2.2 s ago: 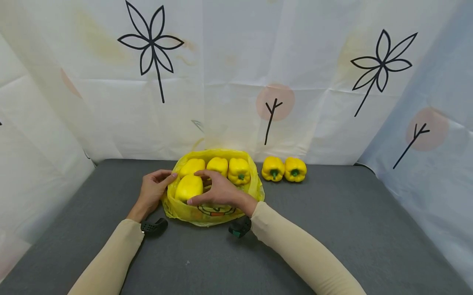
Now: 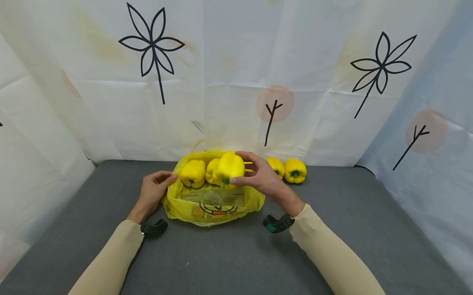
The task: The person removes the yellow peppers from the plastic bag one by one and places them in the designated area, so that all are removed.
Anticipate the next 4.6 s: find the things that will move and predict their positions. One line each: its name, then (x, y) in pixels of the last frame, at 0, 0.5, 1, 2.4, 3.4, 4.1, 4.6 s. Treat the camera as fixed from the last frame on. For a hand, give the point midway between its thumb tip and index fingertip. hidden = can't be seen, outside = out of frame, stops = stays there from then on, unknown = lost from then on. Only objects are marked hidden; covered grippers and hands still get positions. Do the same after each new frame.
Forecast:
yellow bell pepper: (230, 169) (245, 165) (260, 164) (289, 162) (312, 159) (322, 163) (318, 172)
right hand: (232, 166) (248, 162) (263, 162) (293, 157) (318, 153) (327, 158) (323, 167)

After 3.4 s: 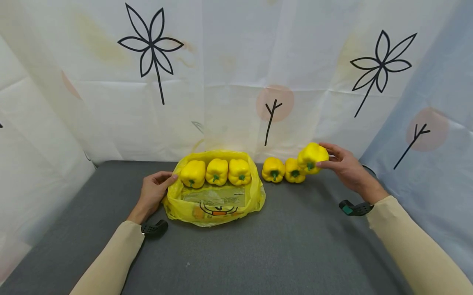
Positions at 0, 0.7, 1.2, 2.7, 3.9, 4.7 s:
yellow bell pepper: (313, 158) (323, 163) (319, 171) hidden (316, 172) (317, 172)
right hand: (318, 153) (327, 157) (323, 167) unknown

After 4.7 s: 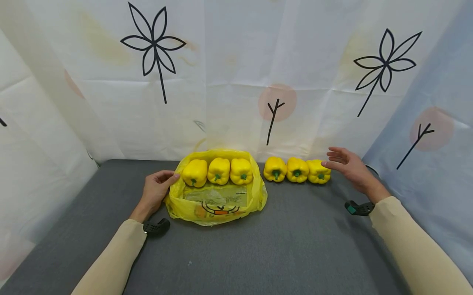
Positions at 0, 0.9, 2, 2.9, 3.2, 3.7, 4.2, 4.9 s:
right hand: (326, 154) (308, 152) (277, 154) (252, 157) (246, 158) (243, 161) (240, 160) (238, 163)

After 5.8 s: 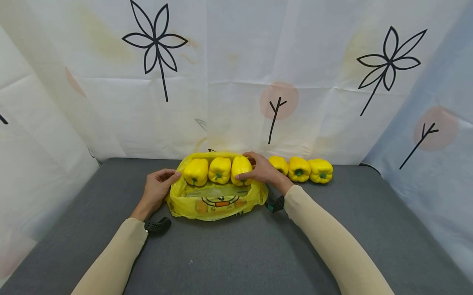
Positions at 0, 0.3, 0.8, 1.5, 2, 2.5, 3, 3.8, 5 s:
yellow bell pepper: (242, 170) (241, 169) (243, 167) (248, 164) (262, 165) (279, 171) (285, 177) (284, 186) (282, 190)
right hand: (238, 165) (239, 164) (240, 162) (247, 159) (262, 160) (279, 166) (286, 172) (285, 180) (282, 183)

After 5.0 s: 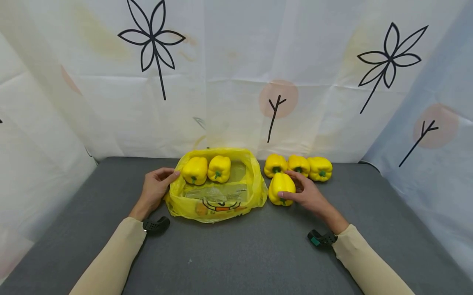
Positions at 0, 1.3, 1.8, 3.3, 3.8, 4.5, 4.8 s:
right hand: (281, 182) (286, 179) (290, 174) (259, 145) (243, 139) (226, 142) (222, 147)

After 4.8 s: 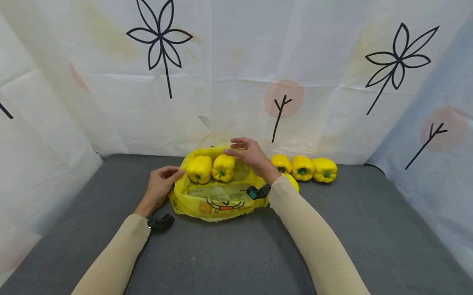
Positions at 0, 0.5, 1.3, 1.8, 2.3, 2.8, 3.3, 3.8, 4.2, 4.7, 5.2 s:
yellow bell pepper: (223, 168) (223, 168) (223, 168) (223, 168) (224, 168) (225, 165) (225, 161) (231, 163) (243, 166) (258, 167) (274, 167)
right hand: (227, 146) (226, 153) (225, 158) (224, 162) (224, 162) (225, 159) (226, 155) (232, 157) (244, 160) (261, 161) (277, 163)

